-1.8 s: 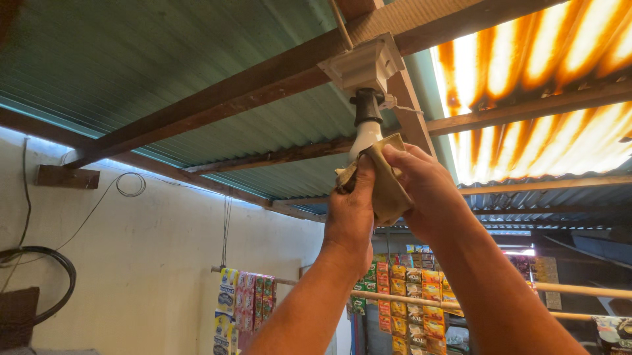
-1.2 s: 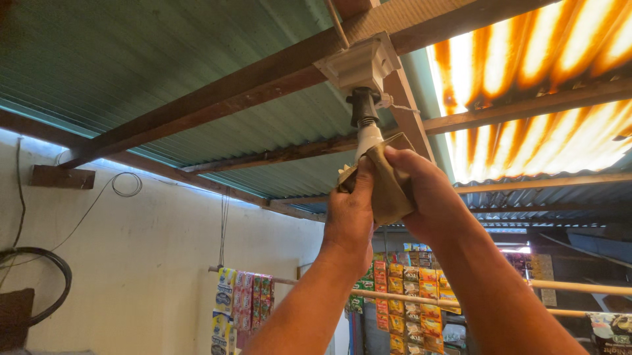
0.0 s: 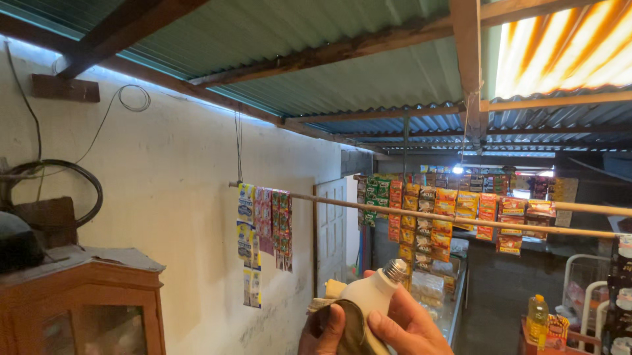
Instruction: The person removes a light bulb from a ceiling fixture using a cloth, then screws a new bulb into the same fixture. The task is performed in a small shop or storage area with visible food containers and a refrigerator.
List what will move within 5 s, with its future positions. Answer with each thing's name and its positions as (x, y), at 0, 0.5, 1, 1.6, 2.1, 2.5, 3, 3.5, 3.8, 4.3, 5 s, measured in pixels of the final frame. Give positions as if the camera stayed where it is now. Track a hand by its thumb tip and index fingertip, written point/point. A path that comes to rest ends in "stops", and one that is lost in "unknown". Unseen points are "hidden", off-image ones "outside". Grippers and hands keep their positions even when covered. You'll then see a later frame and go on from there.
white light bulb: (371, 294) (393, 316) (364, 327) (325, 305) (315, 306) (341, 334) (356, 339) (364, 353) outside (383, 343) (380, 353)
olive-tan cloth: (348, 325) (338, 340) (340, 333) (358, 352) (322, 352) outside outside outside (333, 354) (352, 352) (346, 345)
left hand: (335, 312)/(346, 298) (318, 331)/(329, 314) outside/(334, 299) (322, 331)/(328, 310) (281, 315)/(311, 307) (319, 334)/(320, 309) (315, 315)/(340, 337) (321, 336)/(335, 321) outside/(326, 325) (352, 351)/(324, 327) (327, 334)/(342, 331)
right hand: (377, 315)/(369, 276) (414, 316)/(390, 285) (367, 348)/(366, 327) outside/(359, 331) outside/(369, 330) outside/(383, 333) outside/(351, 335) outside/(372, 331) outside/(364, 334) (394, 350)/(385, 329) outside/(377, 330)

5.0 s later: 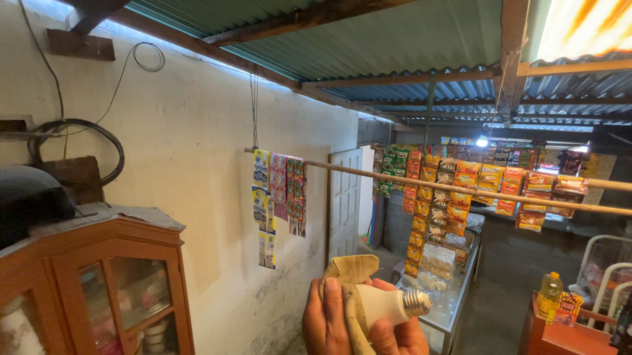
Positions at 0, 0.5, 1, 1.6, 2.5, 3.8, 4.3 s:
white light bulb: (383, 307) (363, 292) (359, 287) (383, 247) (376, 253) (361, 273) (360, 275)
olive-tan cloth: (351, 296) (338, 292) (337, 304) (358, 273) (348, 250) (338, 263) (334, 253)
left hand: (332, 284)/(347, 283) (344, 296)/(324, 280) (330, 302)/(317, 278) (338, 233)/(346, 231) (315, 205)/(348, 209) (329, 221)/(328, 219) (322, 220)/(329, 212)
right hand: (382, 322)/(383, 287) (370, 311)/(365, 281) (369, 305)/(357, 284) (385, 267)/(369, 245) (368, 268)/(389, 241) (379, 274)/(367, 261) (349, 314)/(370, 263)

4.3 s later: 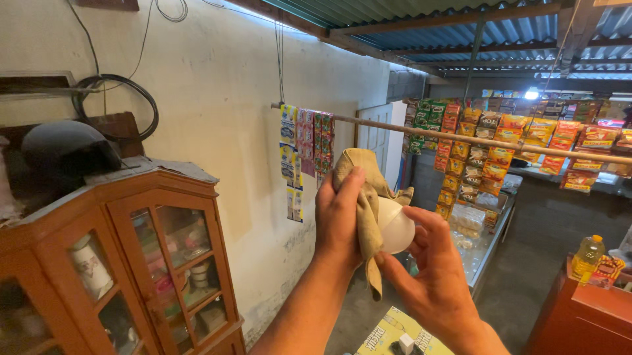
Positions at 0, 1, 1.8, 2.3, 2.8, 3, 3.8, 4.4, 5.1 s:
white light bulb: (393, 224) (442, 156) outside outside (410, 0) (417, 15) (417, 56) (431, 59) (431, 60)
olive-tan cloth: (367, 202) (416, 124) outside outside outside outside outside outside outside
left hand: (357, 168)/(363, 162) (367, 72)/(411, 78) outside outside outside outside outside outside outside
right hand: (380, 259)/(404, 212) (429, 170)/(459, 139) outside outside outside (420, 14)/(434, 1) (423, 57)/(437, 43) (439, 59)/(453, 44) (443, 60)/(454, 49)

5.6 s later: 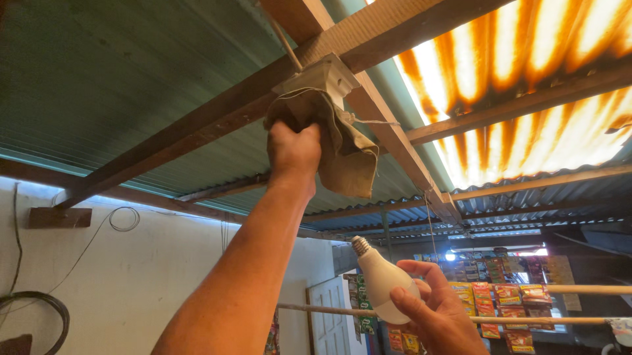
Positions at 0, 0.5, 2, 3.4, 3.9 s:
white light bulb: (386, 283) (390, 284) (388, 247) (382, 219) (381, 218)
olive-tan cloth: (334, 138) (331, 141) (340, 138) (332, 192) (333, 190)
left hand: (319, 119)/(307, 107) (315, 125)/(309, 111) (315, 128)/(323, 120) (324, 159)/(314, 146) (321, 158)/(319, 147)
right hand: (399, 287)/(399, 269) (402, 289)/(402, 267) (401, 256)/(402, 236) (394, 229)/(394, 208) (393, 228)/(396, 209)

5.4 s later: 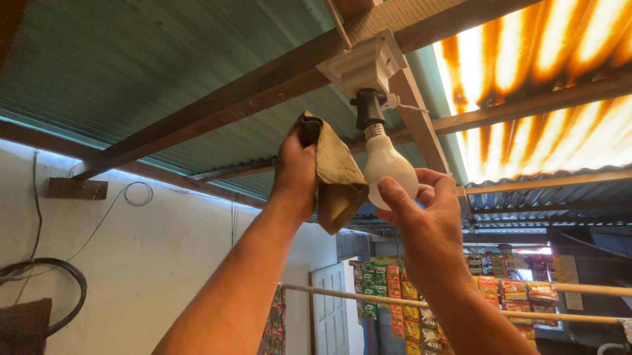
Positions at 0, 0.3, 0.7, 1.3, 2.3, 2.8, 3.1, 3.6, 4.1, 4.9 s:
white light bulb: (388, 171) (375, 157) (369, 158) (372, 153) (377, 156) stops
olive-tan cloth: (336, 176) (345, 202) (355, 212) (359, 214) (362, 219) (363, 222) (363, 218) stops
left hand: (322, 138)/(328, 126) (326, 170)/(333, 159) (336, 178)/(339, 164) (352, 176)/(344, 164) (360, 177)/(351, 166) (360, 181)/(350, 168) (361, 178)/(352, 165) (363, 176)/(355, 169) stops
right hand: (388, 181)/(407, 174) (374, 163)/(393, 159) (381, 159)/(387, 162) (390, 160)/(394, 165) (382, 168)/(392, 165) (393, 168)/(394, 165) (387, 165)/(390, 163) (395, 167)/(396, 167) (394, 164)/(399, 166) (402, 165)/(396, 165)

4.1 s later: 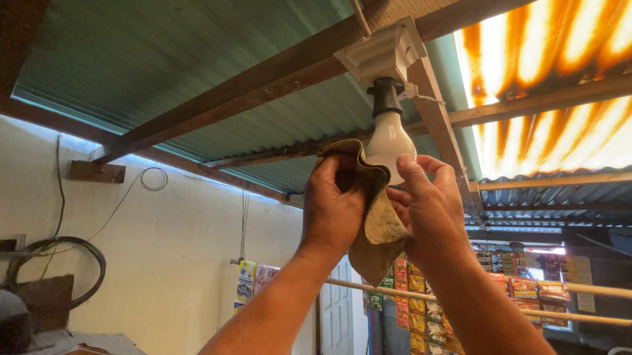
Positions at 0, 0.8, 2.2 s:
left hand: (373, 171)/(366, 163) (375, 173)/(370, 164) (355, 161)/(359, 156)
right hand: (406, 159)/(412, 161) (415, 160)/(409, 160) (421, 152)/(416, 152)

